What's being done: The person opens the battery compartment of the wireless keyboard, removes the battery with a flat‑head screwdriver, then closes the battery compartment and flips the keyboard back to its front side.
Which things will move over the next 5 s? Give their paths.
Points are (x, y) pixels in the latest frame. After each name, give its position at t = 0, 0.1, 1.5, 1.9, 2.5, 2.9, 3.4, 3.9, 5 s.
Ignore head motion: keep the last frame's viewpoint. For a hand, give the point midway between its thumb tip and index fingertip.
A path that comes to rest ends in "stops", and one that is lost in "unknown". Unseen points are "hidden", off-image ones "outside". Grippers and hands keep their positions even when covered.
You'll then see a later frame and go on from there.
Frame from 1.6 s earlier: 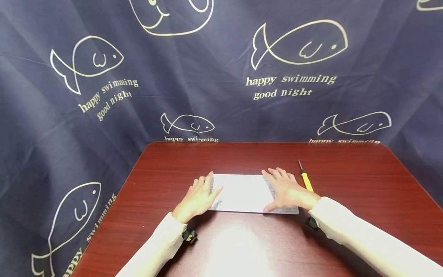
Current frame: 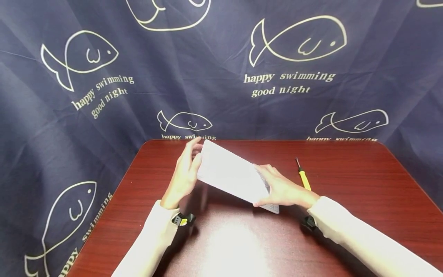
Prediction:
white wireless keyboard: (237, 176) (235, 175) (224, 167) (227, 167) (232, 167) (234, 167) (242, 166) (251, 166) (262, 177)
left hand: (206, 146) (204, 144) (214, 141) (219, 142) (222, 140) (228, 147) (239, 162) (248, 175) (234, 191)
right hand: (257, 185) (255, 184) (241, 170) (247, 162) (250, 152) (250, 145) (257, 138) (265, 143) (301, 168)

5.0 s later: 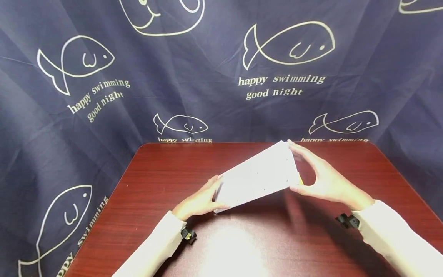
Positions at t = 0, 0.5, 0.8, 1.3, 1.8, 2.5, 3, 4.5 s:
white wireless keyboard: (257, 177) (246, 187) (244, 191) stops
small white battery cover: (279, 149) (270, 167) (268, 176) (267, 178) (265, 178) (266, 176) (261, 168) (261, 169)
yellow-handled screwdriver: (300, 179) (300, 179) (300, 179) (300, 179) (300, 179) (300, 179) hidden (293, 172)
left hand: (230, 192) (219, 192) stops
right hand: (294, 168) (285, 186) (283, 192) (282, 192) (267, 175) (269, 176) (264, 168) (303, 183)

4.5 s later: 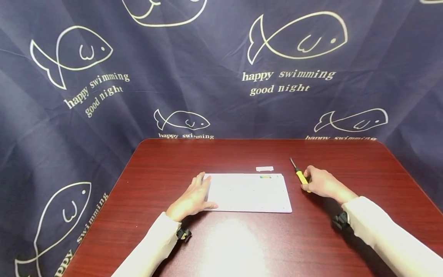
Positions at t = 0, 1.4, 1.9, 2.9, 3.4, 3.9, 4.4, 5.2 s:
yellow-handled screwdriver: (300, 175) (282, 163) (286, 163) (296, 164) (305, 167) (302, 179) stops
right hand: (308, 183) (290, 155) (300, 154) (313, 157) (319, 171) (308, 185) (307, 183) (283, 190)

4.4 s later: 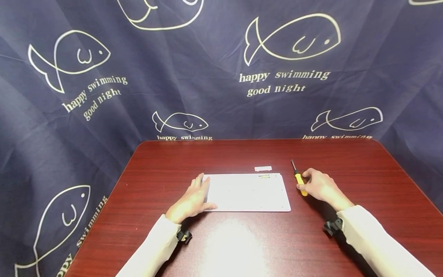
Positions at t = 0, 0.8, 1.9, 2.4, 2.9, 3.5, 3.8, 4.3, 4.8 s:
green and black battery: (264, 176) (264, 176) (266, 177) (265, 176) (266, 172) (222, 164) (210, 163) stops
left hand: (217, 193) (217, 193) (271, 179) (268, 178) (272, 174) (230, 162) (216, 164) (211, 164) (212, 163)
right hand: (305, 182) (282, 189) stops

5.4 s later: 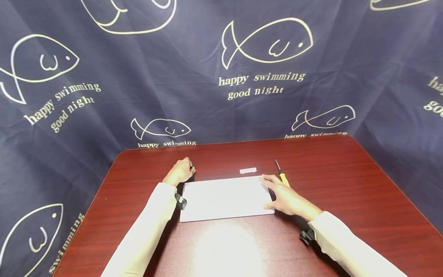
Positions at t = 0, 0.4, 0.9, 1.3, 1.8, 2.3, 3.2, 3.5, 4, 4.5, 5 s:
small white battery cover: (248, 170) (248, 170) (248, 170) (248, 170) (248, 171) (247, 171) (250, 178) (254, 179) (253, 180) hidden hidden
left hand: (196, 169) (195, 170) (197, 194) (196, 201) stops
right hand: (266, 193) (266, 193) (266, 194) (266, 193) (259, 173) (254, 172) (257, 175) (258, 176) (254, 183) (254, 195) (254, 197)

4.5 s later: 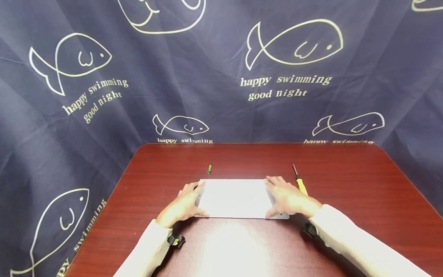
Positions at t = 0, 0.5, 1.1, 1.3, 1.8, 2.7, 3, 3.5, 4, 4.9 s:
white wireless keyboard: (242, 199) (241, 196) (227, 176) (226, 176) (225, 175) (228, 176) (231, 177) (235, 177) (248, 177) (263, 185)
small white battery cover: hidden hidden (249, 183) (243, 186) (238, 187) (239, 188) (240, 194) (240, 193) hidden hidden
left hand: (211, 199) (210, 187) (203, 149) (211, 147) (215, 147) (219, 149) (221, 151) (230, 160) (243, 173) (229, 180)
right hand: (270, 198) (269, 200) (250, 197) (243, 198) (241, 196) (242, 172) (242, 161) (248, 153) (263, 158) (301, 178)

